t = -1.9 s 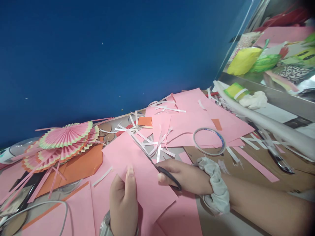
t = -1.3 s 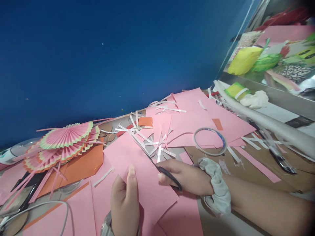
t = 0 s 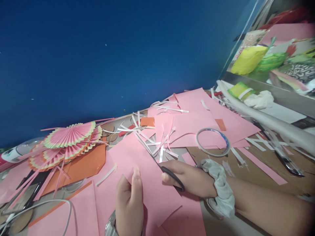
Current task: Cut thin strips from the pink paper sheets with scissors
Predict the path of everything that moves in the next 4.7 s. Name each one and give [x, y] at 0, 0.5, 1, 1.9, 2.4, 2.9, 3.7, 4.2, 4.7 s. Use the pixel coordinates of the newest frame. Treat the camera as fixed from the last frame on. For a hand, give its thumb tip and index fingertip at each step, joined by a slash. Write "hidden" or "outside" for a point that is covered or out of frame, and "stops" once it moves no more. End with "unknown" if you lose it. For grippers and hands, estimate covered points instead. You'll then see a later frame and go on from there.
left hand: [137, 166]/[141, 186] [138, 167]/[143, 184] [138, 167]/[145, 177] [139, 167]/[146, 178] [139, 167]/[145, 184] [140, 167]/[145, 184] [142, 168]/[146, 185] [142, 167]/[145, 187] [141, 170]/[145, 190]

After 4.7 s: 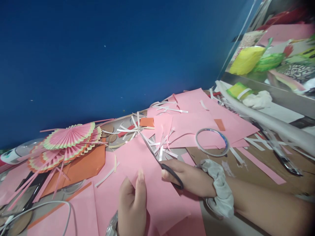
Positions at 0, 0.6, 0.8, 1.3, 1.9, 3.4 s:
left hand: [141, 170]/[145, 191] [142, 170]/[144, 192] [142, 170]/[145, 191] [146, 169]/[144, 191] stops

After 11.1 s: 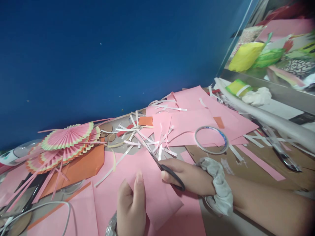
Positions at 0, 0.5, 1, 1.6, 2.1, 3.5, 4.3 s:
left hand: [143, 170]/[145, 194] [146, 169]/[145, 195] [141, 171]/[140, 197] [144, 170]/[140, 198] [143, 170]/[142, 197] [138, 175]/[143, 197] [141, 175]/[144, 196]
right hand: [153, 181]/[169, 179] [153, 175]/[167, 182] [152, 176]/[171, 180] [152, 176]/[171, 180] [152, 173]/[171, 180] [153, 180]/[167, 181] [153, 180]/[170, 180]

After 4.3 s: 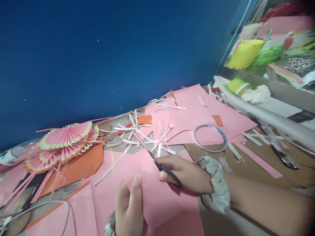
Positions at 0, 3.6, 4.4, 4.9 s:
black-handled scissors: [156, 162] [153, 138] [150, 126] [167, 111]
short pale paper strip: hidden hidden [149, 169] [148, 178]
long pale paper strip: hidden hidden [139, 144] [156, 160]
left hand: [139, 173]/[143, 194] [189, 202]/[171, 166] [151, 175]/[160, 187] [148, 197]/[150, 194]
right hand: [151, 178]/[168, 178] [151, 144]/[161, 146] [133, 146]/[150, 143] [146, 129]/[165, 130]

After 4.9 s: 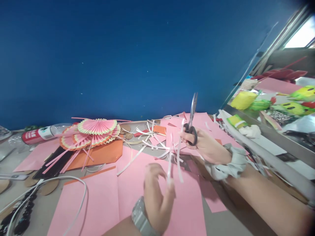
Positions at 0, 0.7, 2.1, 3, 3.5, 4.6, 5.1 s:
black-handled scissors: [190, 125] [171, 143] [181, 160] [184, 158] [186, 156] [202, 125] hidden
short pale paper strip: [170, 167] [170, 166] [164, 161] [167, 164] [168, 164] [159, 158] [168, 163]
long pale paper strip: [179, 154] hidden [172, 176] [172, 176] [172, 176] [172, 176] hidden
left hand: [170, 179]/[170, 178] [167, 173]/[177, 174] [161, 159]/[167, 158] [171, 164]/[179, 168] [171, 165]/[181, 164] [161, 157]/[164, 158] [181, 190]/[170, 159]
right hand: [175, 132]/[185, 137] [162, 157]/[173, 157] [165, 165]/[167, 168] [168, 162]/[171, 167] [169, 162]/[173, 167] [203, 127]/[204, 127] unknown

